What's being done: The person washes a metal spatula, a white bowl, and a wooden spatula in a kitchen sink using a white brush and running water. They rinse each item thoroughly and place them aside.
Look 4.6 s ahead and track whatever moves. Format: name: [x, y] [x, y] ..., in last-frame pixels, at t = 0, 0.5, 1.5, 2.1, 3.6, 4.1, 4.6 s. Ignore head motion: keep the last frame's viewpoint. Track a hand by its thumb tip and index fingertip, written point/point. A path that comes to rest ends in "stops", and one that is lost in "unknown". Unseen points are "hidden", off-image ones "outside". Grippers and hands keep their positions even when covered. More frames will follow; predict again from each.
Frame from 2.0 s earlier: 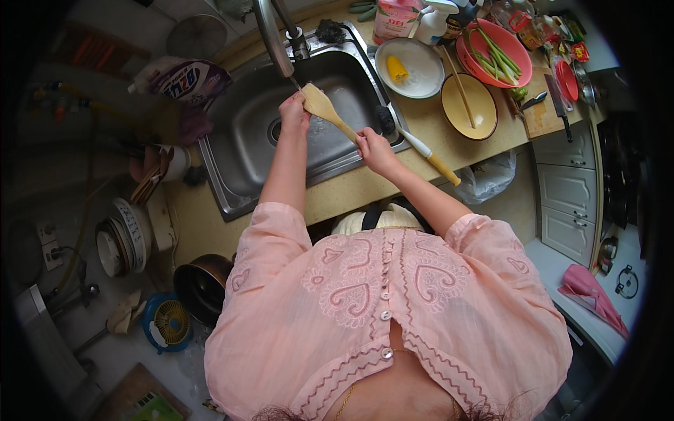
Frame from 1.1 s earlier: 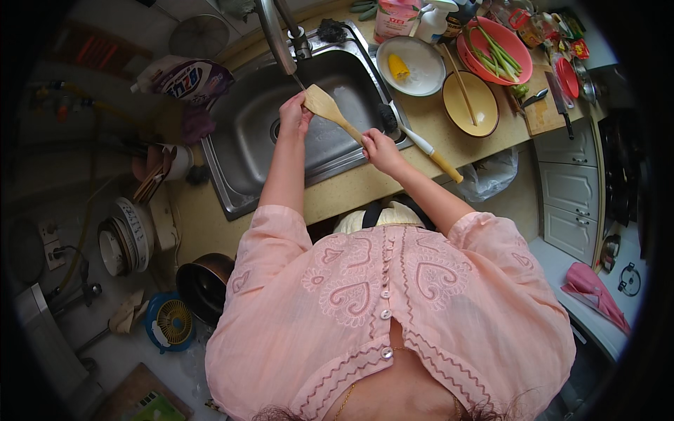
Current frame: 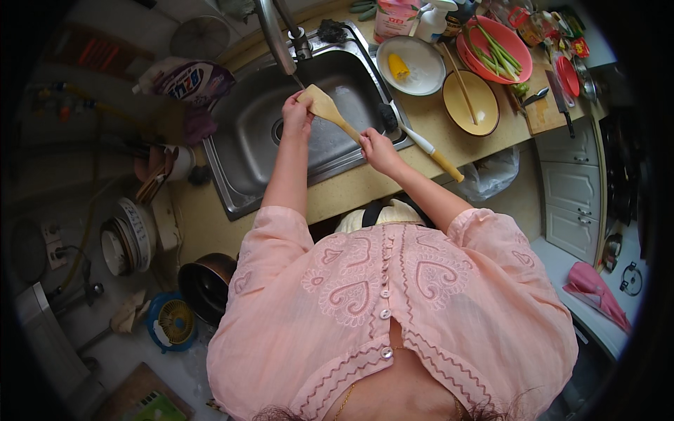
left hand: [308, 93]/[305, 90] [310, 90]/[314, 92] [302, 97]/[301, 94] [319, 99]/[321, 95] [303, 97]/[306, 93] [315, 97]/[314, 94] [317, 94]/[319, 91]

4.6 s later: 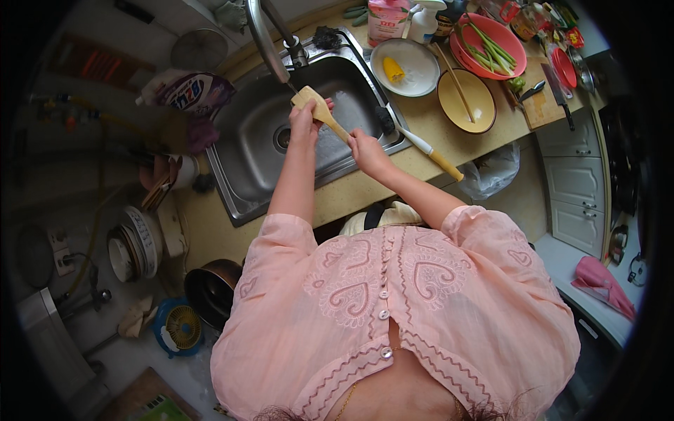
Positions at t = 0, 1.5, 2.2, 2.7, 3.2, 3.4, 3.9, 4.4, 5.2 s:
wooden spatula: [329, 119] [331, 121] [330, 124] [327, 125] [329, 122] [332, 114] [310, 125] [316, 125] [315, 122]
white dish brush with wooden handle: [420, 144] [420, 144] [420, 144] [420, 144] [420, 144] [420, 144] [411, 143] [357, 114] [355, 108]
left hand: [315, 100]/[317, 97] [306, 104]/[307, 99] [313, 98]/[303, 95] [308, 94]/[306, 94] [302, 94]/[301, 94] [318, 101]/[329, 99] [306, 107]/[315, 110] [309, 107]/[322, 115] [301, 94]/[317, 123]
right hand: [349, 138]/[352, 139] [352, 141]/[345, 151] [353, 144]/[348, 154] [349, 144]/[346, 154] [355, 137]/[351, 148] [352, 135]/[350, 146] [413, 153]/[420, 141] [363, 130]/[354, 114] [358, 122]/[351, 111]

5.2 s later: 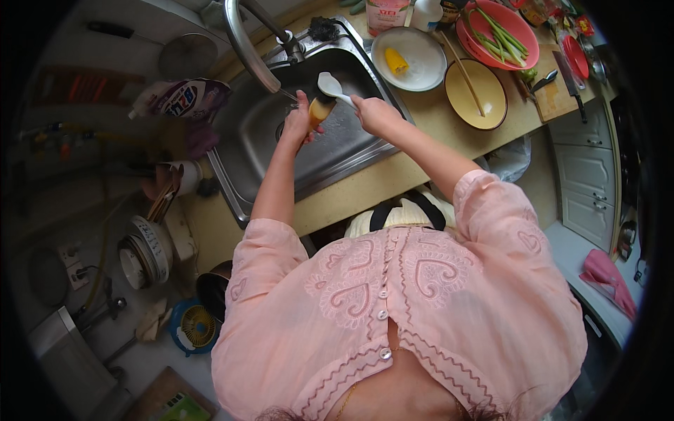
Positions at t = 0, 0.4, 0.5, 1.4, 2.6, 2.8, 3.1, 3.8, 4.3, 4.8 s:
wooden spatula: [315, 120] [304, 126] [306, 122] [312, 125] [309, 118] [306, 118] [305, 114] [314, 111] [303, 112] [311, 89]
white dish brush with wooden handle: [356, 104] [344, 122] [352, 111] [357, 109] [350, 111] [351, 116] [343, 112] [348, 104] [340, 107] [338, 123]
left hand: [298, 92]/[318, 120] [285, 95]/[314, 120] [284, 95]/[315, 118] [286, 98]/[323, 117] [310, 120]/[307, 117] [305, 122]/[301, 118] [305, 119]/[301, 115] [307, 105]/[312, 101] [302, 105]/[305, 100] [291, 84]/[309, 96]
right hand: [360, 118]/[352, 106] [354, 129]/[347, 113] [356, 126]/[350, 111] [359, 126]/[352, 108] [354, 124]/[348, 110] [352, 125]/[352, 116] [344, 123]/[343, 111] [348, 118]/[346, 105] [344, 120]/[341, 104] [349, 133]/[342, 109]

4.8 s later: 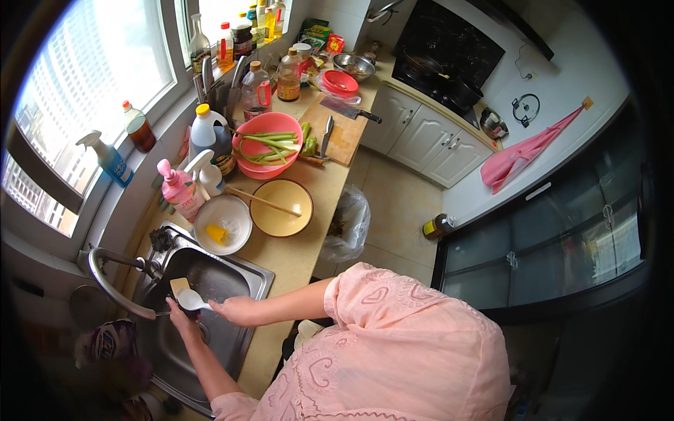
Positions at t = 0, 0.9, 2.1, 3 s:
wooden spatula: [183, 292] [193, 313] [185, 304] [190, 312]
white dish brush with wooden handle: [214, 307] [205, 296] [213, 290] [209, 303]
left hand: [167, 297]/[186, 297] [189, 314]/[193, 312] [181, 308]/[181, 306] [166, 300]/[191, 304]
right hand: [228, 308]/[211, 294] [211, 302]/[206, 296] [216, 301]/[212, 293] [218, 307]/[207, 295]

